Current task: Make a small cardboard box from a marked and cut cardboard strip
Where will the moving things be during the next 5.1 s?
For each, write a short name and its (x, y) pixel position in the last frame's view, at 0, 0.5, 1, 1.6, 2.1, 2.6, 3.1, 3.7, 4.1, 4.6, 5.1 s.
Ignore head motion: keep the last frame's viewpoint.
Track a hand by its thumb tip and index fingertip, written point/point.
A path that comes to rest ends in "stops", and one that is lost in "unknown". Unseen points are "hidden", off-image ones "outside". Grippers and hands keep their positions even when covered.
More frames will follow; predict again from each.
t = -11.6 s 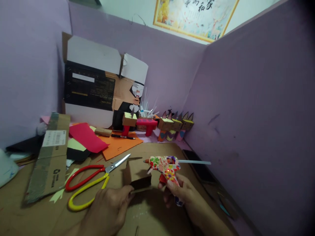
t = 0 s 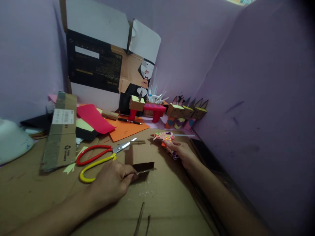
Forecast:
left hand: (132, 172)/(134, 180) (134, 172)/(133, 184) (131, 174)/(132, 178) (132, 175)/(130, 136) (142, 169)/(135, 136) (139, 170)/(137, 139) (131, 169)/(137, 140) (131, 169)/(142, 144) (134, 167)/(140, 144) stops
right hand: (167, 141)/(167, 148) (161, 164)/(156, 138) (144, 174)/(145, 143) (142, 177)/(147, 140) (145, 171)/(146, 140) (142, 168)/(146, 140) (143, 168)/(147, 140) (143, 167)/(144, 143) (144, 166)/(144, 144) (144, 167)/(144, 144) (143, 170)/(144, 144)

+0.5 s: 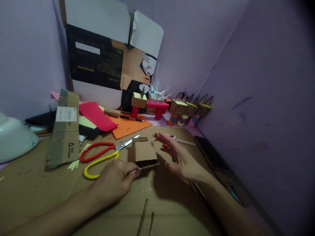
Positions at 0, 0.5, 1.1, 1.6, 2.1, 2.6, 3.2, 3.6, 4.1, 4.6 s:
left hand: (137, 170)/(136, 181) (133, 171)/(135, 175) (135, 173)/(132, 133) (145, 166)/(137, 134) (141, 168)/(140, 136) (133, 166)/(140, 137) (134, 166)/(144, 141) (137, 165)/(143, 142) stops
right hand: (164, 162)/(159, 135) (146, 171)/(147, 141) (144, 174)/(149, 137) (148, 168)/(149, 138) (145, 166)/(149, 138) (145, 165)/(150, 137) (146, 165)/(147, 141) (147, 164)/(146, 141) (147, 164)/(146, 141) (146, 168)/(146, 141)

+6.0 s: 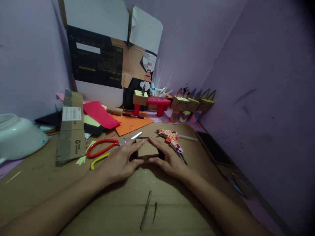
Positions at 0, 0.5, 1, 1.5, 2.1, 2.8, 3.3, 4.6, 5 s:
left hand: (145, 159)/(148, 140) (145, 158)/(148, 139) (143, 159)/(147, 139) (143, 159)/(147, 139) (143, 149)/(147, 140) (143, 149)/(147, 139) (143, 149)/(147, 139) (146, 149)/(143, 138) (145, 151)/(144, 137)
right hand: (149, 160)/(148, 137) (149, 161)/(148, 138) (152, 148)/(147, 138) (152, 149)/(147, 138) (152, 149)/(148, 138) (151, 149)/(147, 138) (152, 149)/(147, 138) (156, 147)/(151, 135) (155, 149)/(150, 136)

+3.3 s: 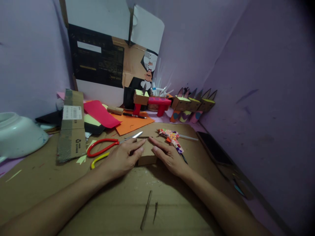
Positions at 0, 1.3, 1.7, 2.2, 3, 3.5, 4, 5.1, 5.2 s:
small brown cardboard box: (147, 151) (149, 149) (149, 150) (148, 145) (144, 144) (147, 146) stops
left hand: (144, 148)/(147, 139) (146, 148)/(144, 137) (146, 151)/(144, 137) (142, 152)/(140, 130) (147, 150)/(141, 132) (145, 154)/(140, 131) (146, 160)/(139, 131) (147, 157)/(141, 132) (147, 157)/(141, 133)
right hand: (152, 148)/(147, 138) (157, 146)/(151, 135) (156, 148)/(150, 136) (150, 158)/(156, 130) (149, 158)/(155, 140) (154, 155)/(155, 140) (154, 154)/(154, 146) (149, 157)/(154, 145) (149, 157)/(154, 145)

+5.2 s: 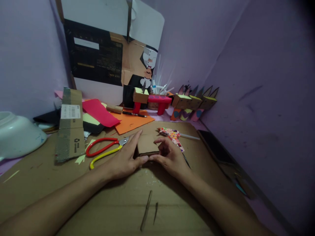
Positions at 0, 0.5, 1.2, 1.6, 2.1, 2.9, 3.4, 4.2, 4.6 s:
small brown cardboard box: (147, 146) (146, 146) (148, 146) (148, 147) (147, 148) (146, 147) (146, 147) (150, 147) (152, 152)
left hand: (147, 156)/(141, 131) (147, 154)/(141, 129) (147, 157)/(143, 131) (146, 144)/(141, 130) (142, 142)/(142, 131) (146, 161)/(142, 131) (146, 158)/(142, 132) (150, 161)/(146, 132) (148, 164)/(147, 134)
right hand: (149, 157)/(154, 144) (157, 149)/(153, 141) (159, 152)/(155, 147) (160, 152)/(155, 147) (159, 153)/(155, 148) (156, 153)/(155, 147) (156, 154)/(155, 146) (153, 159)/(155, 133) (151, 166)/(155, 137)

